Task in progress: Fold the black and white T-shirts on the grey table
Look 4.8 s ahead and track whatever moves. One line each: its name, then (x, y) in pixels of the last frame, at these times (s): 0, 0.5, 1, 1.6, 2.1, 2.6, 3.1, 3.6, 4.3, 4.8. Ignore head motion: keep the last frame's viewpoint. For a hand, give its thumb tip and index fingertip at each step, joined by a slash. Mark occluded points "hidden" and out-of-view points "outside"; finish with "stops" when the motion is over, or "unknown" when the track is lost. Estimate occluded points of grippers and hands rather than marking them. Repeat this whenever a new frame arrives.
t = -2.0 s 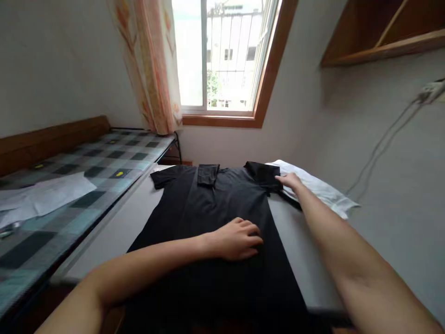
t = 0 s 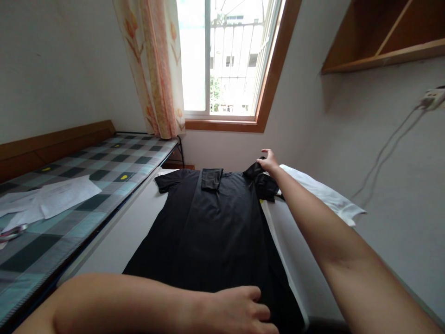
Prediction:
plain black T-shirt: (222, 228) (215, 226) (212, 226) (212, 227) (213, 224) (213, 227) stops
left hand: outside outside outside outside (238, 265)/(245, 245) (232, 241)/(234, 220) (231, 237)/(233, 218) stops
right hand: (257, 162)/(259, 154) (227, 172)/(222, 168) (215, 177)/(214, 171) (215, 173)/(216, 168) (212, 176)/(210, 172) (206, 181)/(205, 178) (207, 176)/(205, 172) (225, 163)/(223, 162) (213, 171)/(212, 172) (237, 183)/(234, 179)

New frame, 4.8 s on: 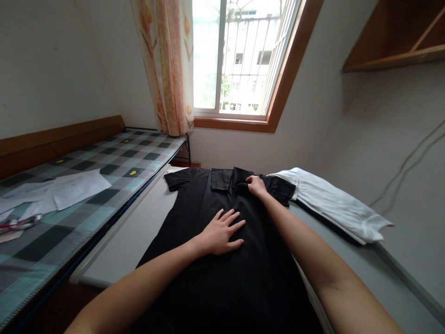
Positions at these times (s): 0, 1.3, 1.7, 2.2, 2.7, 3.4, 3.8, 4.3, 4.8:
plain black T-shirt: (225, 230) (229, 236) (234, 242) (232, 250) (227, 248) (228, 255) (228, 255) (229, 257) (241, 269)
right hand: (248, 185)/(244, 181) (247, 198)/(252, 191) (249, 229)/(248, 210) (254, 269)/(256, 261) (230, 256)/(233, 255) (257, 297)/(241, 290) (282, 317)/(261, 318) outside (361, 333)/(324, 306)

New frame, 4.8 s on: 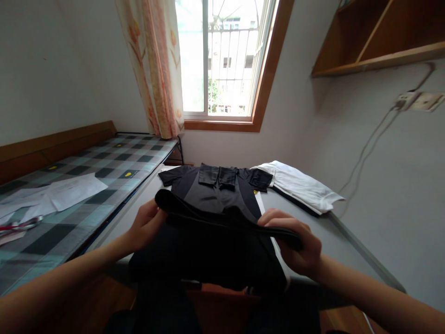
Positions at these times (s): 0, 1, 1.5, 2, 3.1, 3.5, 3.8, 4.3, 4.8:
plain black T-shirt: (217, 225) (213, 211) (213, 210) (213, 211) (214, 211) (215, 165) (222, 156) (220, 184) (220, 183)
left hand: (172, 208)/(171, 215) (198, 184)/(194, 180) (196, 187)/(197, 188) (216, 192)/(217, 184) (202, 182)/(204, 179) (198, 142)/(200, 138) (201, 168)/(208, 166) (204, 200)/(206, 197) (198, 201)/(203, 198)
right hand: (277, 238)/(263, 232) (233, 186)/(233, 179) (235, 189)/(233, 188) (215, 186)/(216, 180) (229, 184)/(227, 179) (237, 140)/(235, 137) (245, 166)/(237, 159) (240, 201)/(237, 197) (242, 200)/(239, 200)

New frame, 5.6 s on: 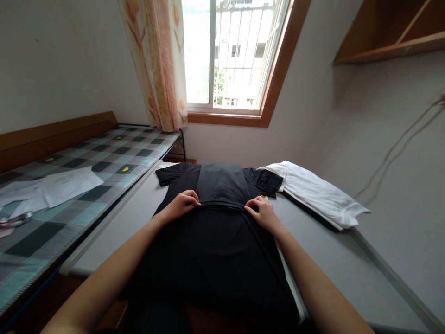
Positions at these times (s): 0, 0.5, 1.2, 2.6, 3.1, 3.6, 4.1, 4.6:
left hand: (199, 205)/(200, 209) (202, 207)/(203, 206) (200, 204)/(199, 189) (201, 202)/(204, 194) (202, 201)/(204, 195) (196, 202)/(200, 194) (198, 197)/(198, 193) (197, 201)/(194, 196)
right hand: (245, 207)/(245, 208) (245, 206)/(247, 207) (244, 204)/(252, 201) (248, 189)/(248, 190) (243, 192)/(247, 186) (248, 202)/(249, 198) (251, 204)/(248, 202) (249, 202)/(251, 209)

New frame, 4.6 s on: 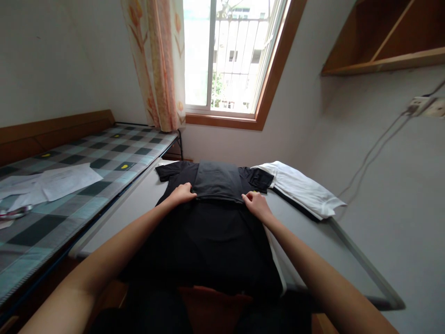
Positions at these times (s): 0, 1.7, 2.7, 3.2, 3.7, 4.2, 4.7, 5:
plain black T-shirt: (218, 182) (244, 196) (318, 151) (305, 180) (303, 186) stops
left hand: (195, 196)/(193, 191) (254, 215)/(252, 212) (330, 167)/(330, 165) (321, 200)/(322, 197) (322, 219)/(321, 211) (252, 204)/(255, 204) (193, 194)/(194, 186) (193, 195)/(194, 187)
right hand: (243, 196)/(244, 203) (271, 188)/(275, 191) (353, 149)/(360, 148) (337, 183)/(340, 184) (338, 183)/(341, 181) (293, 203)/(299, 191) (256, 198)/(258, 191) (233, 192)/(237, 184)

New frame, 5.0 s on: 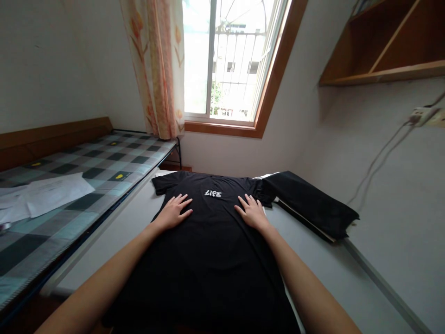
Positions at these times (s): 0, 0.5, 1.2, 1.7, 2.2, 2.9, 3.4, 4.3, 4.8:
left hand: (192, 211)/(193, 200) (182, 204)/(177, 195) (166, 197)/(163, 200) (163, 195)/(161, 198) (170, 198)/(165, 202) (169, 187)/(165, 185) (169, 181)/(161, 178) (170, 185)/(166, 184) (166, 197)/(162, 200)
right hand: (236, 206)/(239, 197) (248, 203)/(251, 199) (256, 204)/(259, 209) (257, 206)/(257, 210) (252, 205)/(257, 206) (249, 205)/(254, 199) (250, 206)/(260, 201) (247, 202)/(251, 202) (249, 203)/(251, 206)

